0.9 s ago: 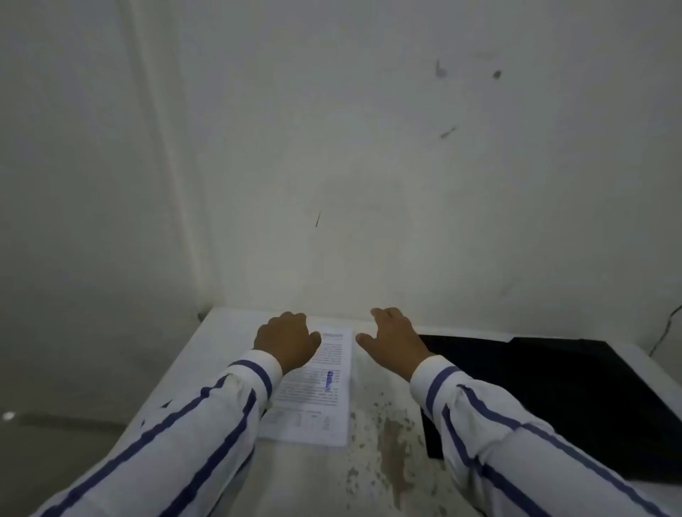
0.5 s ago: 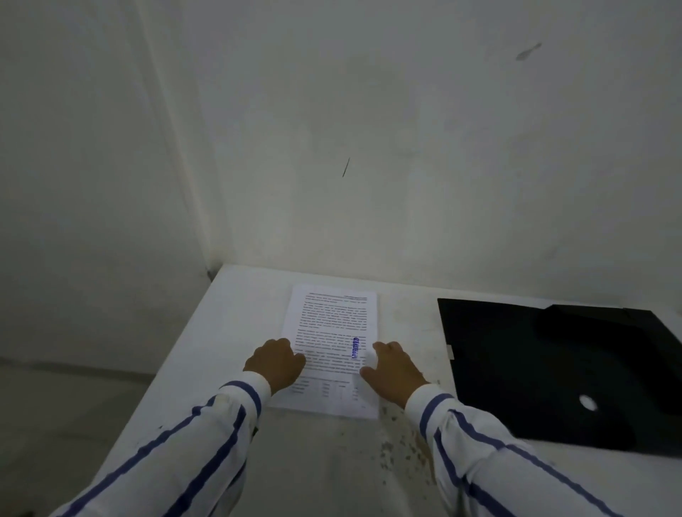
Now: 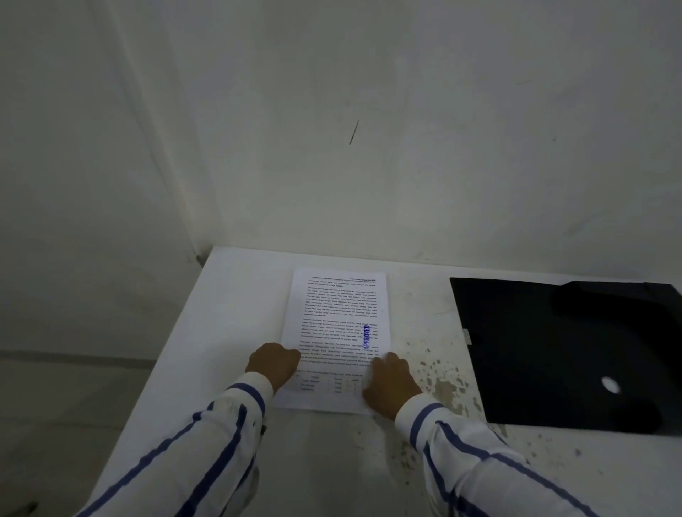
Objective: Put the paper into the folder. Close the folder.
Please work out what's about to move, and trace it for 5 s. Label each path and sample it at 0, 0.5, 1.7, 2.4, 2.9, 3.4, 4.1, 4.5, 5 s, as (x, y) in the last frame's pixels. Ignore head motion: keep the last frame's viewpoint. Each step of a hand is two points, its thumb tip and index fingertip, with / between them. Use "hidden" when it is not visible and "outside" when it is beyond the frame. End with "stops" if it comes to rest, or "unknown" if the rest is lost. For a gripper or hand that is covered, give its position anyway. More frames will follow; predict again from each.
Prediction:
printed white paper sheet: (336, 335) (336, 335) (479, 322) (530, 348) (520, 349) (527, 350) (548, 352) (566, 354) (618, 354)
left hand: (293, 358)/(287, 367) (290, 356)/(293, 362) (451, 344)/(451, 346) (504, 368)/(521, 374) (494, 361)/(486, 362) (492, 363)/(490, 351) (511, 364)/(507, 352) (542, 367)/(536, 355) (601, 373)/(594, 360)
right hand: (369, 380)/(373, 366) (367, 374)/(374, 360) (565, 362)/(562, 356) (615, 380)/(613, 378) (593, 386)/(591, 372) (621, 391)/(617, 381) (652, 396)/(645, 391) (678, 397)/(653, 404) outside

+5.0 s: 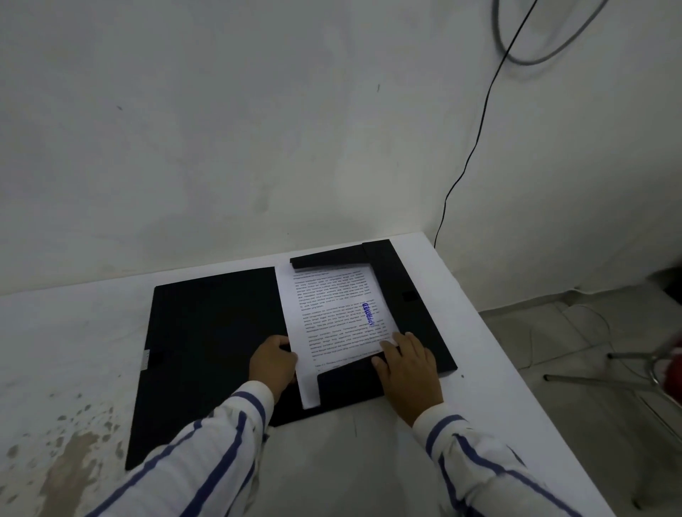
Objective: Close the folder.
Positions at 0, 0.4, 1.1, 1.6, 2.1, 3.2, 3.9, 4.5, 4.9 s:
printed white paper sheet: (335, 325) (352, 318) (355, 317) (353, 315) (357, 310) (357, 310) hidden hidden hidden
black box folder: (292, 336) (292, 336) (292, 336) (292, 336) (292, 336) (277, 339) (367, 306) (372, 314) (372, 314)
left hand: (291, 357)/(294, 343) (321, 350)/(320, 336) (321, 346)/(325, 335) (318, 346)/(324, 332) (251, 364)/(241, 349) (125, 345)/(152, 339) (345, 322)/(322, 304) (357, 342)/(323, 316) (356, 343)/(323, 318)
right hand: (379, 347)/(385, 362) (385, 345)/(385, 360) (398, 341)/(407, 325) (395, 341)/(406, 329) (305, 361)/(315, 339) (156, 374)/(176, 346) (406, 278)/(402, 251) (431, 328)/(427, 312) (418, 330)/(424, 308)

